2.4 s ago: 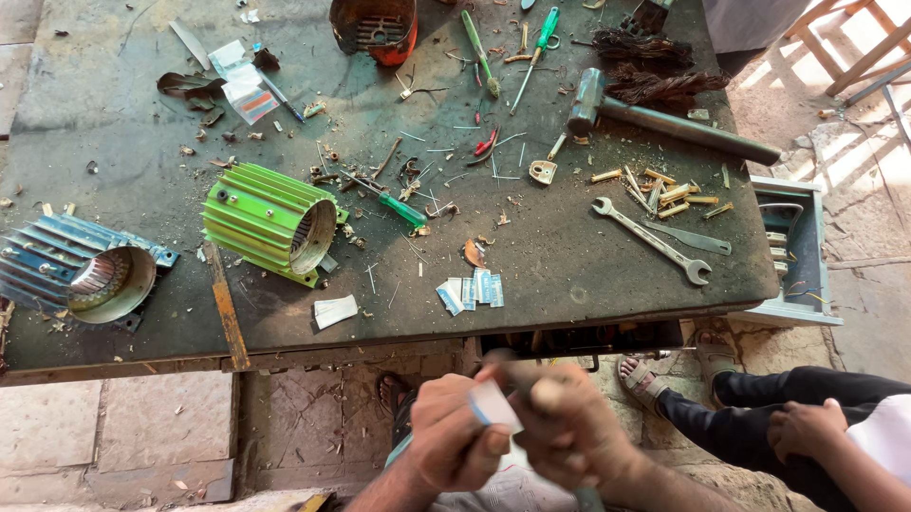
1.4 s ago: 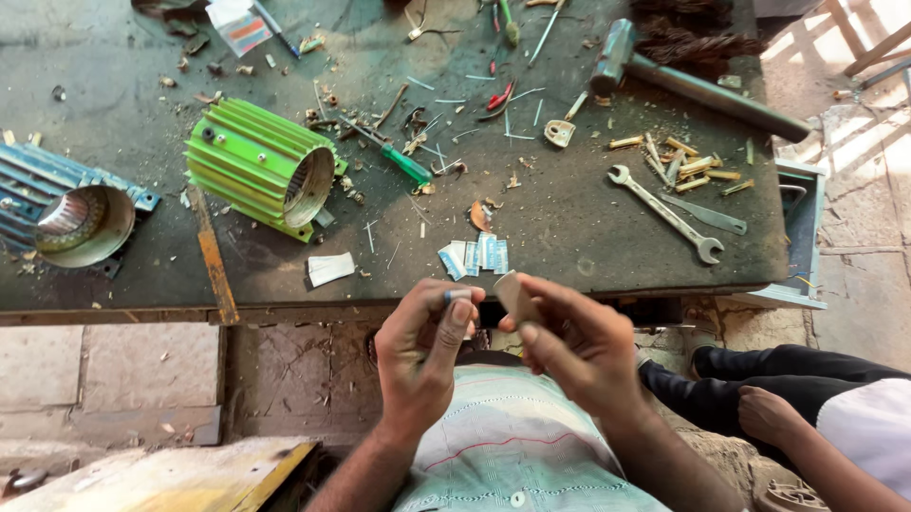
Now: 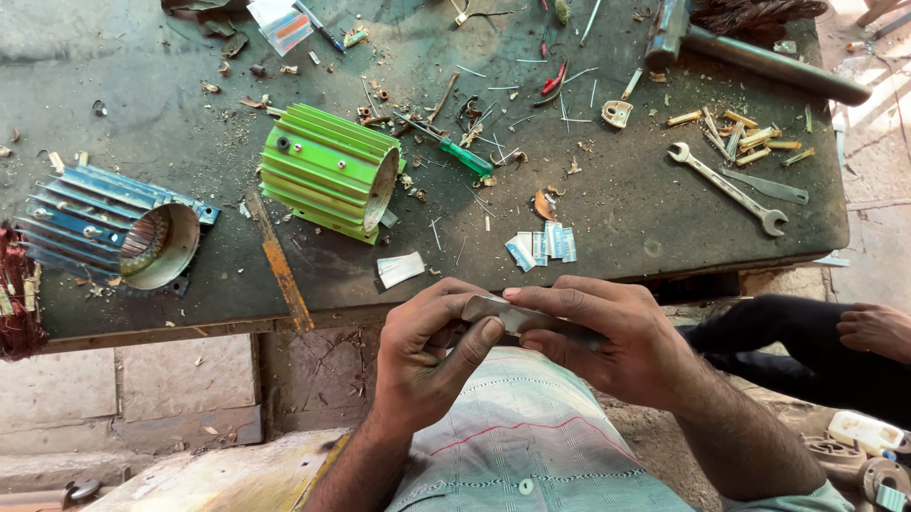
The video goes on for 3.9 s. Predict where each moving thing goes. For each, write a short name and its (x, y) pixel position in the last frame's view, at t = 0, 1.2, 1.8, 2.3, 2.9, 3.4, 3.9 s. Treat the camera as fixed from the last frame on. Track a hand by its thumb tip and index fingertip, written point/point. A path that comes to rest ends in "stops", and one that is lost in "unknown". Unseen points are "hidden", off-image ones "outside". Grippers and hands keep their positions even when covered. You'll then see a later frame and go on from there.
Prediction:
flat metal blade: (524, 321) (498, 342) (514, 378) (602, 290) (600, 294) (626, 345) (622, 354)
small white and blue insulation paper piece: (488, 303) (471, 317) (462, 376) (494, 338) (514, 332) (516, 346) (518, 358)
left hand: (495, 327)/(497, 313) (472, 336)/(478, 330) (477, 377)/(474, 382) (486, 338)/(493, 319) (505, 342)/(501, 323) (513, 359)/(508, 338) (508, 362)/(506, 352)
right hand: (529, 345)/(508, 286) (518, 369)/(474, 291) (524, 427)/(484, 333) (583, 308)/(554, 289) (537, 333)/(525, 321) (536, 343)/(535, 336) (534, 360)/(536, 354)

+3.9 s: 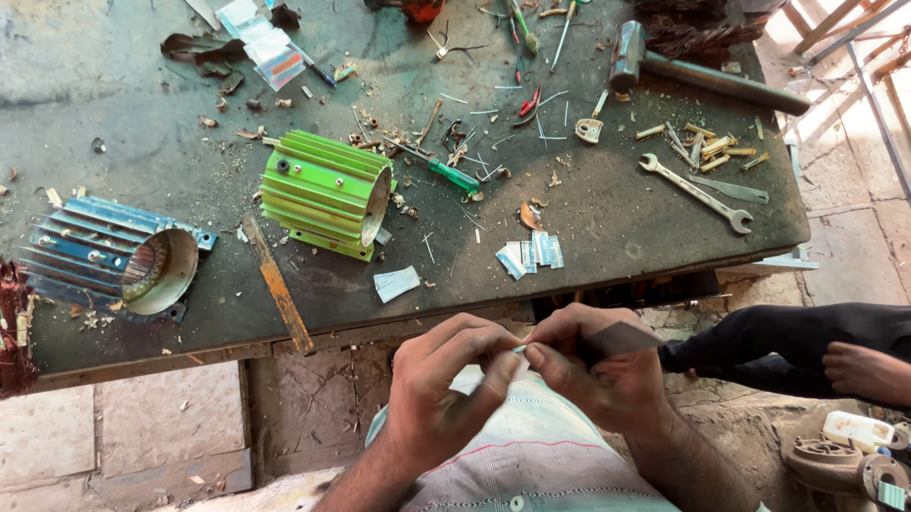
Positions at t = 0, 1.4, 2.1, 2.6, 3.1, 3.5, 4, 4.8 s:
flat metal blade: (615, 341) (516, 338) (652, 344) (563, 309) (559, 345) (538, 352) (578, 329) (518, 321)
small white and blue insulation paper piece: (520, 353) (517, 369) (472, 364) (497, 341) (504, 353) (473, 353) (507, 327) (489, 310)
left hand: (511, 355)/(509, 345) (511, 366)/(503, 362) (454, 344)/(458, 340) (480, 336)/(485, 327) (496, 349)/(489, 316) (503, 356)/(488, 309) (524, 362)/(506, 356) (497, 332)/(497, 338)
right hand: (534, 355)/(536, 350) (534, 356)/(512, 352) (646, 371)/(612, 385) (545, 345)/(543, 338) (514, 361)/(506, 354) (502, 371)/(513, 364) (528, 345)/(530, 344) (553, 327)/(518, 273)

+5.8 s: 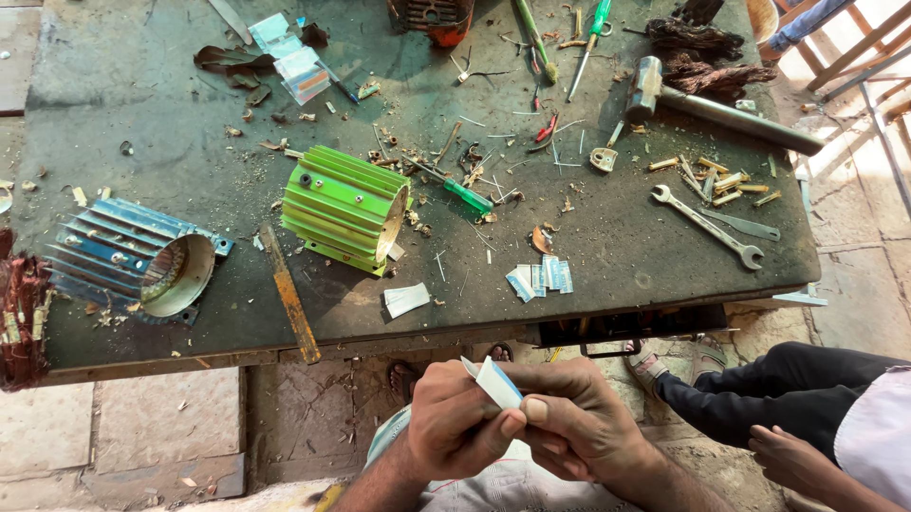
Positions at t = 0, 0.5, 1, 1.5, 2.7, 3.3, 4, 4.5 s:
flat metal blade: (498, 381) (525, 396) (529, 396) (557, 346) (594, 281) (609, 285) (586, 302) (540, 308)
small white and blue insulation paper piece: (498, 384) (503, 391) (507, 396) (512, 379) (529, 281) stops
small white and blue insulation paper piece: (407, 299) (407, 299) (407, 299) (407, 299) (404, 293) (417, 296) (471, 312) (451, 294)
left hand: (520, 413)/(510, 415) (529, 417)/(516, 418) (531, 423)/(517, 419) (522, 408)/(512, 413) (410, 315)/(395, 284) (417, 310)/(400, 293) (463, 331)/(461, 312) (465, 300)/(472, 302)
right hand: (531, 400)/(487, 378) (537, 395)/(484, 387) (542, 393)/(487, 389) (575, 364)/(531, 329) (571, 286)/(575, 257) (592, 292)/(590, 267) (592, 303)/(585, 266) (544, 308)/(544, 282)

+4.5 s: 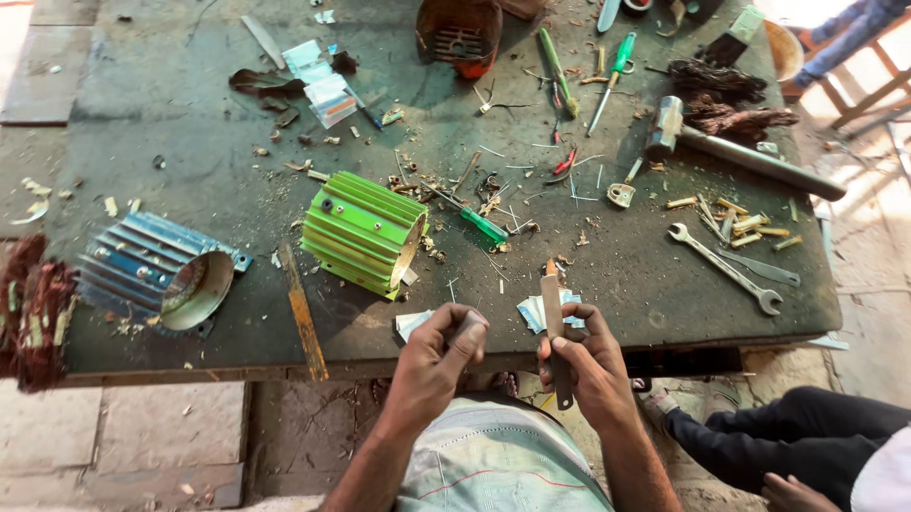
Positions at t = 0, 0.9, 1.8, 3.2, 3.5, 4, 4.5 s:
flat metal blade: (555, 338) (539, 347) (539, 359) (564, 346) (550, 333) (506, 349) (509, 357)
small white and blue insulation paper piece: (471, 326) (477, 344) (482, 348) (489, 322) (487, 314) (482, 330) (486, 339)
left hand: (481, 328)/(488, 329) (487, 353)/(491, 343) (494, 356)/(497, 350) (493, 340)/(496, 325) (490, 334)/(493, 318) (485, 357)/(489, 343) (483, 360)/(492, 352)
right hand: (559, 340)/(560, 312) (542, 348)/(544, 321) (540, 360)/(530, 335) (574, 360)/(562, 327) (561, 358)/(547, 308) (518, 375)/(503, 319) (520, 383)/(504, 329)

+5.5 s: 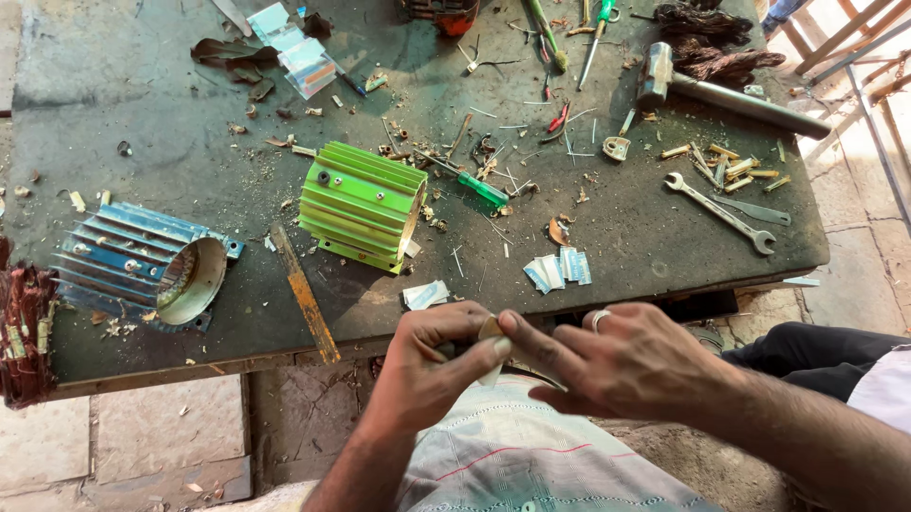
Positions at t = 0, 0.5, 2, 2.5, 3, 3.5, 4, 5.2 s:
flat metal blade: (524, 364) (587, 282) (631, 352) (604, 336) (605, 344) (609, 353) (653, 317) (609, 340)
small white and blue insulation paper piece: (491, 353) (514, 324) (529, 349) (545, 350) (609, 360) (621, 391) (602, 376) (542, 353)
left hand: (502, 344)/(509, 340) (513, 327)/(515, 304) (519, 347)/(522, 336) (532, 349)/(533, 341) (601, 364)/(600, 354) (619, 377)/(614, 375) (598, 365)/(599, 359) (570, 382)/(553, 398)
right hand: (540, 397)/(505, 312) (572, 303)/(546, 297) (540, 352)/(547, 344) (560, 359)/(560, 332) (631, 350)/(596, 356) (633, 372)/(606, 374) (667, 349)/(643, 356) (567, 371)/(562, 364)

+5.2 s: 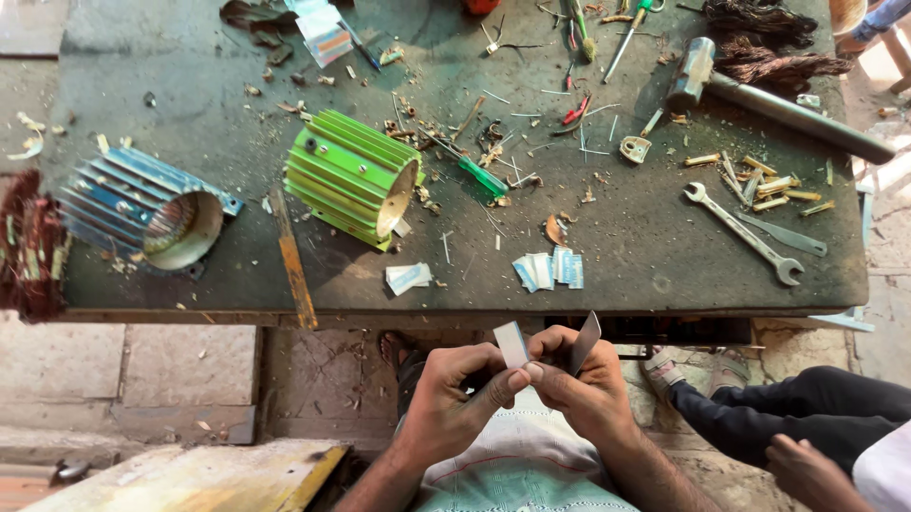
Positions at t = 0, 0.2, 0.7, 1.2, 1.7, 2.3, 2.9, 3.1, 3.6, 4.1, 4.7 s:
flat metal blade: (585, 346) (557, 322) (466, 320) (444, 357) (512, 349) (507, 329) (427, 326) (409, 322) (385, 339) (387, 343) (478, 318)
small white and blue insulation paper piece: (511, 346) (482, 322) (456, 323) (435, 353) (452, 343) (464, 340) (373, 336) (344, 323) (297, 294) (294, 296) (410, 306)
left hand: (527, 378)/(510, 391) (488, 351)/(483, 357) (458, 343)/(450, 350) (443, 383)/(433, 392) (451, 371)/(447, 382) (458, 329)/(457, 322) (374, 321)/(370, 320) (349, 337)/(348, 319) (298, 297)/(309, 299) (300, 304)/(305, 289) (421, 316)/(425, 307)
right hand: (536, 368)/(533, 361) (517, 351)/(506, 333) (466, 357)/(470, 292) (461, 378)/(430, 346) (497, 359)/(494, 297) (486, 360)/(503, 297) (404, 354)/(422, 295) (382, 352)/(408, 294) (379, 334)/(400, 289) (384, 340)/(397, 303) (479, 348)/(489, 297)

